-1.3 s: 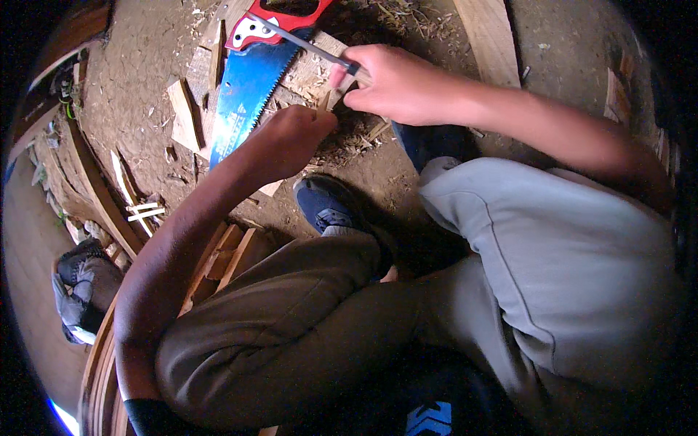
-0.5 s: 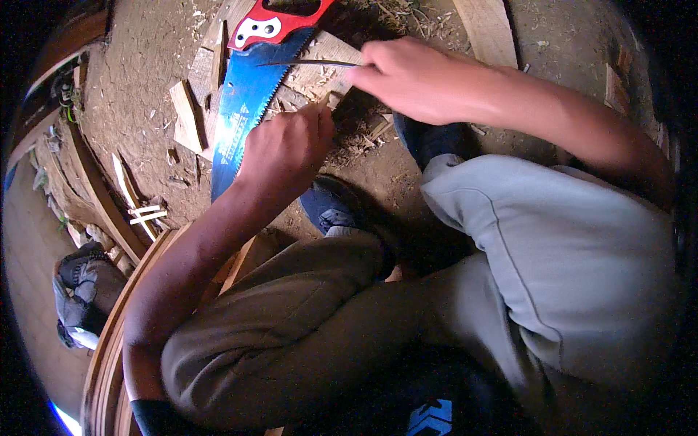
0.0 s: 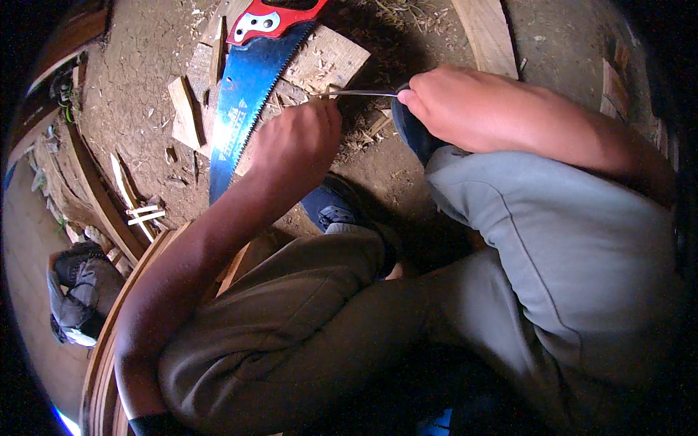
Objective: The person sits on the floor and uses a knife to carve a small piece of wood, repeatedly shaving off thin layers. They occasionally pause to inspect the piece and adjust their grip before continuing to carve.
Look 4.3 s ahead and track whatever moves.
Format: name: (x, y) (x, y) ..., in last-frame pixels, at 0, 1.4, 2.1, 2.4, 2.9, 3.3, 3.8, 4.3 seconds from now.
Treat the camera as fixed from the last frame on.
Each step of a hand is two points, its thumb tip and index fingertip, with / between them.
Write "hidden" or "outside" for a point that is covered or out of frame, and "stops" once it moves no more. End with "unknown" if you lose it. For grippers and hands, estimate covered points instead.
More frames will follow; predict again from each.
curved carving knife: (384, 94) (393, 82) (385, 85) (379, 72) (376, 76) (386, 90) (375, 75) (385, 82)
left hand: (336, 119)/(323, 119) (338, 108)/(326, 122) (344, 110)/(332, 121) (344, 115)/(334, 115) (347, 109)/(337, 120) (347, 111)/(336, 124) (348, 105)/(337, 122) (339, 105)/(331, 120)
right hand: (402, 106)/(434, 109) (414, 94)/(437, 98) (419, 95)/(433, 100) (419, 97)/(432, 98) (419, 101)/(425, 101) (421, 108)/(436, 111) (412, 98)/(417, 90) (400, 105)/(433, 108)

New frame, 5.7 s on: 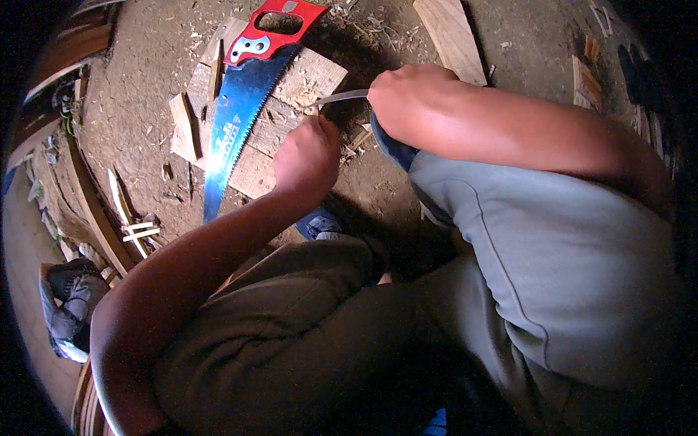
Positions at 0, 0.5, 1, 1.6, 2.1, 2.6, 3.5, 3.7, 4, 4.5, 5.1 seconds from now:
curved carving knife: (359, 94) (359, 97) (352, 88) (350, 63) (331, 60) (325, 53) (363, 109) (362, 107) (363, 104) (366, 105) (357, 100)
small wooden stick: (316, 112) (317, 114) (317, 109) (331, 106) (328, 111) (322, 108) (318, 112) (314, 110) (315, 109) (320, 107) (317, 113)
left hand: (326, 122)/(318, 135) (328, 120)/(321, 135) (325, 117)/(322, 135) (314, 110)/(322, 139) (333, 125)/(324, 127) (325, 121)/(315, 135) (325, 121)/(311, 135) (330, 124)/(316, 138) stops
right hand: (394, 104)/(401, 104) (381, 108)/(402, 113) (377, 95)/(405, 101) (340, 101)/(356, 104) (330, 95)/(344, 98) (325, 93)/(344, 90) (380, 125)/(412, 125) (387, 126)/(410, 125) (418, 140)/(411, 131) (415, 131)/(410, 125) (408, 133)/(403, 123)

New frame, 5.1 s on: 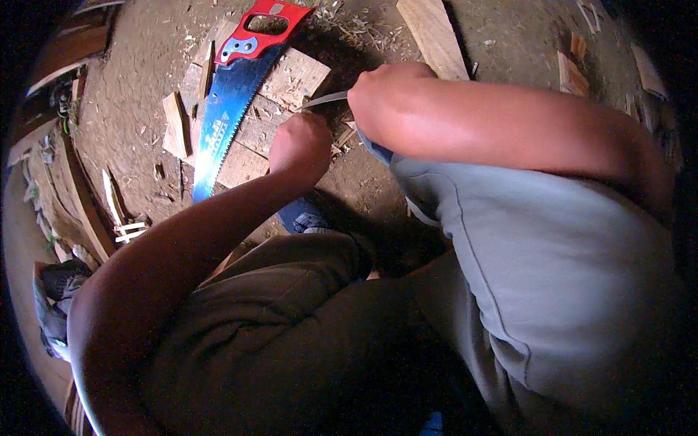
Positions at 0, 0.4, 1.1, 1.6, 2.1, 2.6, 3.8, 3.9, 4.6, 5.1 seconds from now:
curved carving knife: (340, 95) (343, 76) (332, 86) (345, 92) (317, 101) (308, 97) (336, 92) (346, 86) (325, 94) (336, 91)
small wooden stick: (304, 110) hidden hidden (301, 103) hidden hidden (303, 103) (313, 98) (299, 107) (306, 103)
left hand: (319, 124)/(311, 135) (312, 133)/(309, 138) (294, 132)/(292, 134) (305, 127)/(297, 124) (307, 127)/(297, 132) (305, 124)/(299, 128) (314, 125)/(309, 130) (318, 124)/(311, 129) (313, 128)/(309, 132) (310, 122)/(306, 131)
right hand: (390, 125)/(385, 116) (370, 101)/(373, 88) (360, 102)/(362, 95) (362, 94)/(387, 95) (375, 121)/(378, 114) (368, 119)/(361, 108) (394, 116)/(387, 105) (393, 113)/(385, 102) (375, 117)/(369, 101) (386, 114)/(381, 102)

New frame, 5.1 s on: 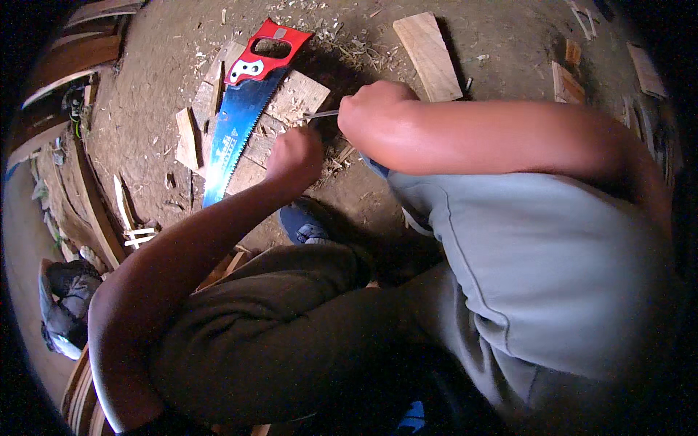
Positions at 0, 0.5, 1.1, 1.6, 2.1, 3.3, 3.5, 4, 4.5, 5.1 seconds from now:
curved carving knife: (332, 112) (318, 111) (325, 109) (321, 121) (325, 117) (306, 78) (280, 81) (278, 79) (285, 80) (290, 80)
small wooden stick: (306, 122) (299, 124) (299, 123) (296, 125) (297, 123) (294, 115) (282, 123) (283, 124) (290, 119) (285, 126)
left hand: (310, 141)/(306, 149) (310, 140)/(305, 146) (304, 124)/(301, 144) (302, 127)/(298, 146) (301, 134)/(301, 137) (291, 132)/(292, 153) (276, 134)/(283, 161) (286, 132)/(298, 151) (278, 124)/(297, 149) (286, 128)/(292, 139)
right hand: (377, 133)/(373, 121) (370, 140)/(359, 123) (375, 134)/(368, 123) (379, 147)/(376, 138) (375, 136)/(372, 133) (309, 107)/(324, 109) (287, 115)/(293, 112) (288, 110)/(295, 108) (295, 106)/(300, 110) (296, 113)/(304, 113)

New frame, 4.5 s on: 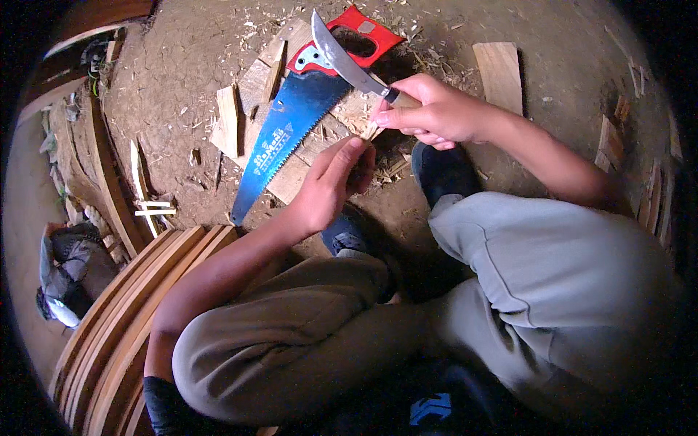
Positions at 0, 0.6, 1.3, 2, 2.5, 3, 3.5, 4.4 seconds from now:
curved carving knife: (372, 86) (378, 87) (383, 81) outside hidden hidden hidden (420, 120)
small wooden stick: (370, 133) (362, 138) (370, 110) outside hidden hidden (91, 187) hidden
left hand: (358, 137)/(370, 167) (364, 143)/(366, 153) (381, 122)/(382, 108) outside unknown
right hand: (381, 121)/(381, 123) (381, 130)/(384, 128) (391, 121)/(398, 115) (400, 1)/outside unknown

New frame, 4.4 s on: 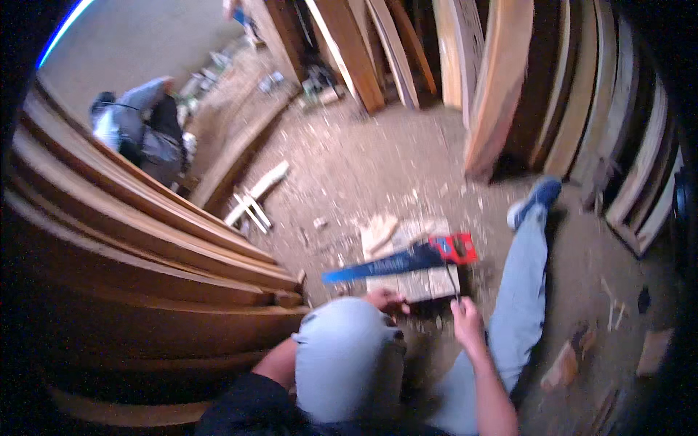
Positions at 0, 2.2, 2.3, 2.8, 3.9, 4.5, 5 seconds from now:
curved carving knife: (456, 291) (420, 319) (419, 319) (422, 314) (420, 314) (414, 316) (420, 315)
left hand: (390, 298)/(392, 306) (402, 302)/(399, 317) (400, 302)/(397, 317) (403, 303)/(404, 314) (391, 305)/(390, 320) (390, 306)/(392, 317) (400, 305)/(402, 319)
right hand: (444, 301)/(448, 303) (425, 326)/(428, 339) (423, 326)/(429, 337) (423, 321)/(428, 333) stops

